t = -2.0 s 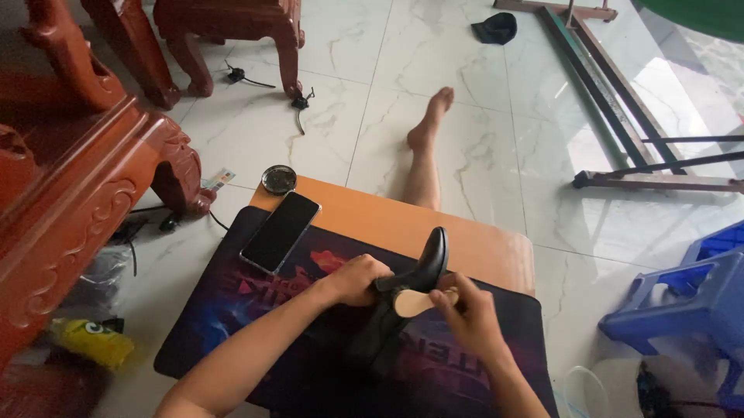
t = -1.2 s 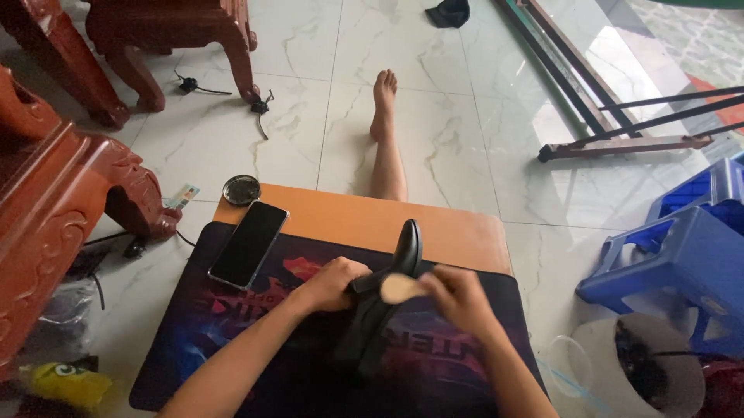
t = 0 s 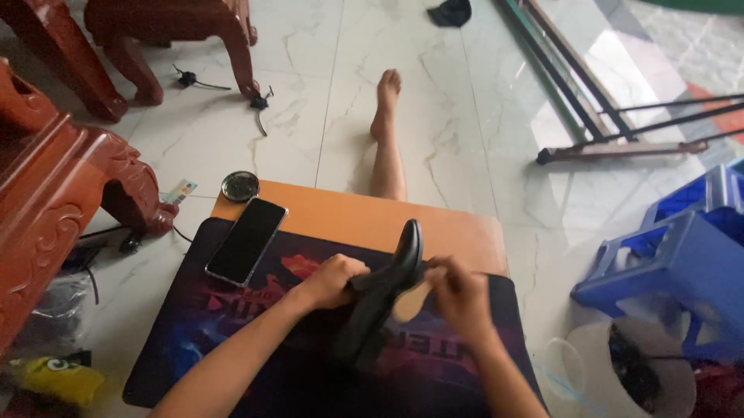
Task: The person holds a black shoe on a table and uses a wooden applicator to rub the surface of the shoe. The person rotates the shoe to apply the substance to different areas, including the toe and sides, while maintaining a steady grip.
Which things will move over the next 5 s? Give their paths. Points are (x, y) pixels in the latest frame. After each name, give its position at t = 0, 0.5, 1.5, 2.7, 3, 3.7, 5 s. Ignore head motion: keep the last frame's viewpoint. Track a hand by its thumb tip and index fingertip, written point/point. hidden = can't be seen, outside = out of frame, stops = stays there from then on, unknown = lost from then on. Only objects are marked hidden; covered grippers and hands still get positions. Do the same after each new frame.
wooden applicator brush: (414, 298) (396, 295) (406, 291) (378, 325) (385, 314) (388, 312) (422, 289)
left hand: (355, 290)/(361, 288) (353, 293)/(355, 289) (357, 298)/(360, 288) (347, 299)/(356, 293) (345, 300)/(359, 292) (344, 301)/(359, 293) (350, 304)/(358, 294)
right hand: (429, 272)/(427, 267) (415, 290)/(416, 279) (425, 285)/(423, 266) (392, 316)/(391, 296) (403, 307)/(401, 287) (404, 305)/(404, 283) (439, 283)/(439, 267)

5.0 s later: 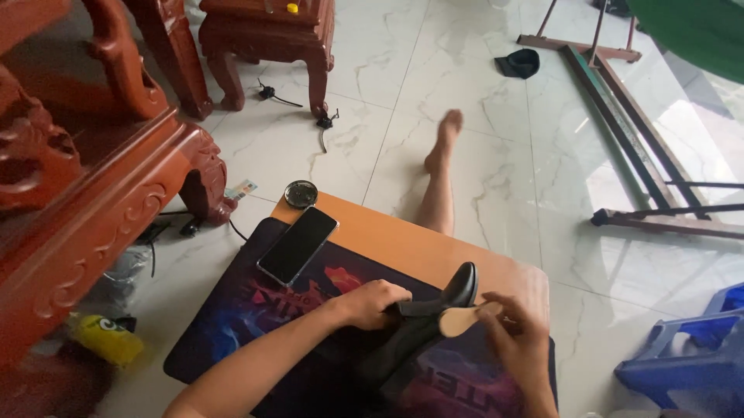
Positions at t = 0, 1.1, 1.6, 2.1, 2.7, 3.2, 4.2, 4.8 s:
wooden applicator brush: (464, 318) (467, 314) (444, 320) (447, 317) (419, 340) (435, 328) (434, 330) (453, 319)
left hand: (389, 319)/(398, 311) (393, 315)/(397, 310) (399, 311)/(399, 307) stops
right hand: (483, 315)/(485, 299) (487, 314)/(488, 298) (467, 320)/(469, 302) (470, 317)/(472, 296) (435, 333)/(438, 318) (454, 322)/(456, 307) (455, 327)/(454, 312) (470, 317)/(474, 299)

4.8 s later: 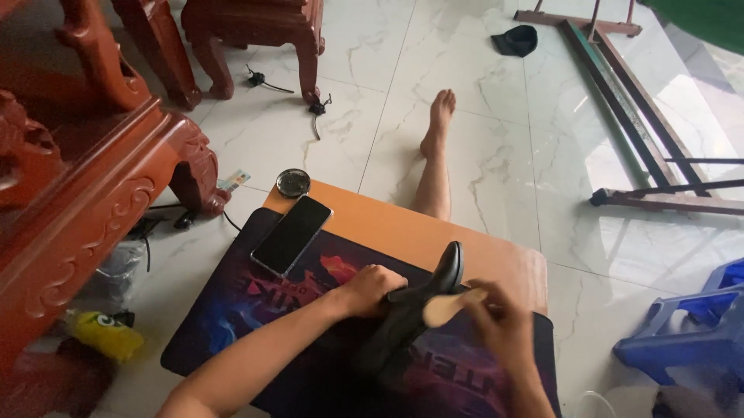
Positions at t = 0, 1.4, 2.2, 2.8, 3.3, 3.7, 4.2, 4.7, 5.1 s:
wooden applicator brush: (448, 307) (419, 318) (431, 309) (426, 310) (419, 322) (423, 320) (445, 304) (449, 291) (405, 330)
left hand: (397, 299)/(388, 296) (397, 300)/(393, 293) (397, 302)/(394, 295) (395, 300)/(393, 293) (382, 305)/(412, 268) (374, 282)/(395, 252) (395, 263)/(384, 259) (388, 277)/(416, 258) (405, 293)/(431, 274)
right hand: (465, 304)/(469, 286) (438, 312)/(442, 298) (452, 308)/(457, 291) (447, 308)/(450, 300) (437, 318)/(442, 306) (440, 318)/(444, 306) (461, 302)/(467, 289) (466, 292)/(476, 296) (420, 343)/(423, 338)

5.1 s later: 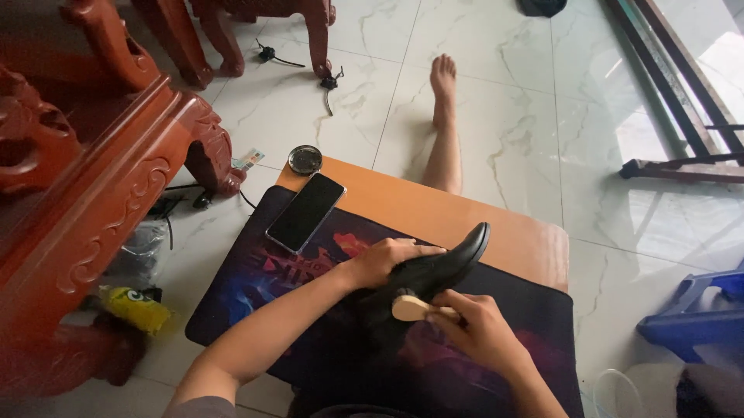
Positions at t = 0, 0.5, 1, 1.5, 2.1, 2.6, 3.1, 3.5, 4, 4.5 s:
wooden applicator brush: (416, 309) (418, 292) (436, 278) (422, 298) (450, 275) (416, 302) (433, 285) (429, 296) (469, 271) (444, 280)
left hand: (416, 272)/(443, 253) (414, 264)/(436, 255) (417, 267)/(434, 253) (419, 268)/(438, 258) (418, 270)/(436, 256) (417, 265)/(434, 258) (414, 267)/(430, 256) (410, 268)/(421, 260) stops
right hand: (431, 322)/(435, 317) (432, 318)/(422, 280) (446, 307)/(431, 271) (432, 332)/(416, 323) (456, 303)/(462, 313) (424, 335)/(431, 344) (442, 311)/(452, 325) (446, 311)/(459, 332) (479, 289)/(476, 299) (451, 304)/(462, 320)

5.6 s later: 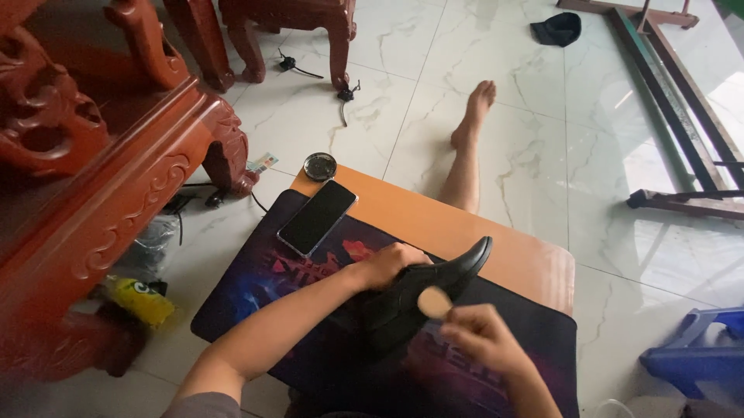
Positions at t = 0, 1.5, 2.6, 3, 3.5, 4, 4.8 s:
wooden applicator brush: (438, 307) (497, 265) (478, 304) (490, 278) (472, 285) (461, 304) (478, 285)
left hand: (420, 275)/(430, 269) (416, 277)/(431, 266) (412, 285)/(449, 275) stops
right hand: (444, 334)/(452, 346) (503, 282)/(508, 299) (492, 336)/(501, 343) (501, 294)/(500, 303) (481, 312)/(493, 323) (479, 326)/(464, 278) (495, 309)/(486, 282)

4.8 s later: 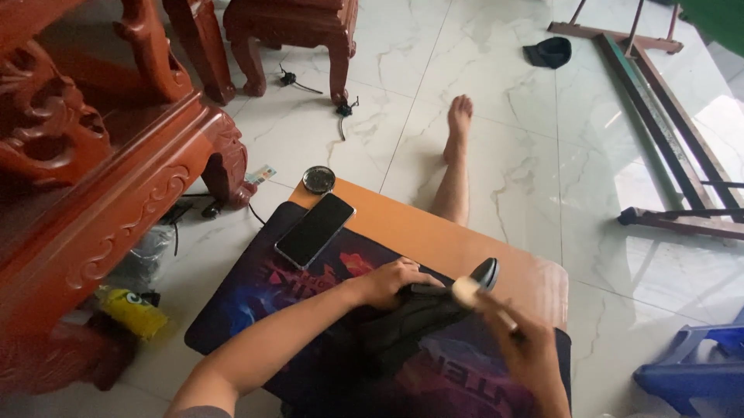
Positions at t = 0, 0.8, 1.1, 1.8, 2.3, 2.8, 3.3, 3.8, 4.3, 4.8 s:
wooden applicator brush: (474, 298) (460, 298) (465, 287) (450, 311) (489, 287) (451, 308) (482, 285) (452, 308) (473, 292) (467, 296)
right hand: (490, 322)/(482, 296) (476, 329)/(477, 327) (484, 319)/(470, 300) (462, 341)/(460, 323) (495, 311)/(496, 300) (469, 335)/(461, 320) (497, 313)/(489, 302) (472, 337)/(464, 319) (497, 309)/(489, 298) (487, 317)/(481, 304)

